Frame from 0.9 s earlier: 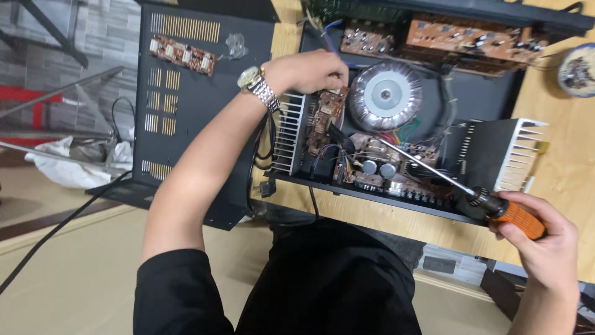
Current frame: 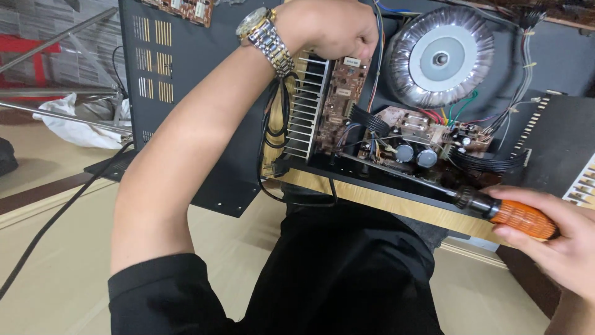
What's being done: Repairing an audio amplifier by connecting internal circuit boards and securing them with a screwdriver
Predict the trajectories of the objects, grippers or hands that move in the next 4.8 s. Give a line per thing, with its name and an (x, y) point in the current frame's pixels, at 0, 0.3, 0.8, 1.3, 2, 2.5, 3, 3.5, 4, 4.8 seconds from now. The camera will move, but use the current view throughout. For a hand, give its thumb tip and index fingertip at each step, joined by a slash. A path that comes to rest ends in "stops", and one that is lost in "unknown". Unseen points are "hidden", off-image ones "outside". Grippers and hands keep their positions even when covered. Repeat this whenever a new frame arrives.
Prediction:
orange-handled screwdriver: (460, 195) (445, 193) (445, 195) (448, 188) (439, 197) (441, 192) (432, 187) (465, 196) (492, 182) (522, 225)
left hand: (360, 53)/(357, 62) (370, 56)/(361, 64) (369, 55)/(362, 65) (371, 52)/(367, 64) (374, 53)/(371, 63) (372, 53)/(371, 58) (369, 54)/(368, 61) (368, 47)/(365, 61) (365, 33)/(354, 48) (346, 203)/(347, 190)
right hand: (497, 230)/(497, 193) (482, 227)/(477, 189) (481, 231)/(476, 192) (493, 211)/(483, 184) (477, 221)/(472, 197) (483, 212)/(473, 188) (467, 220)/(466, 186) (506, 230)/(504, 192) (539, 219)/(541, 184) (571, 278)/(578, 241)

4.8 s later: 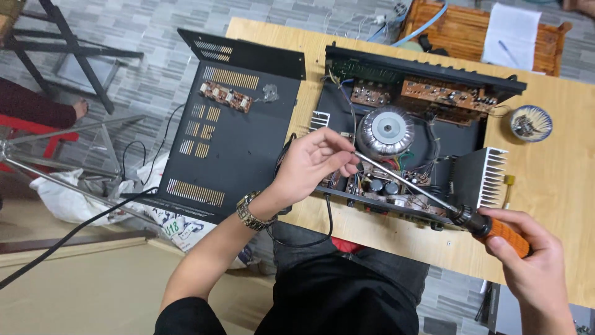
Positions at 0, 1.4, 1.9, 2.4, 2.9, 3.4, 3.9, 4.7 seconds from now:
orange-handled screwdriver: (454, 210) (452, 211) (447, 212) (446, 215) (444, 217) (435, 213) (432, 213) (411, 213)
left hand: (351, 157)/(351, 151) (329, 129)/(334, 136) (332, 135)/(333, 138) (340, 126)/(338, 133) (347, 135)/(347, 133) (335, 128)/(335, 134) (342, 128)/(334, 134) (334, 126)/(340, 138)
right hand: (489, 235)/(485, 215) (481, 236)/(486, 216) (477, 235)/(479, 215) (475, 239)/(477, 216) (473, 241)/(476, 219) (464, 238)/(467, 214) (462, 239)/(464, 216) (438, 231)/(436, 210)

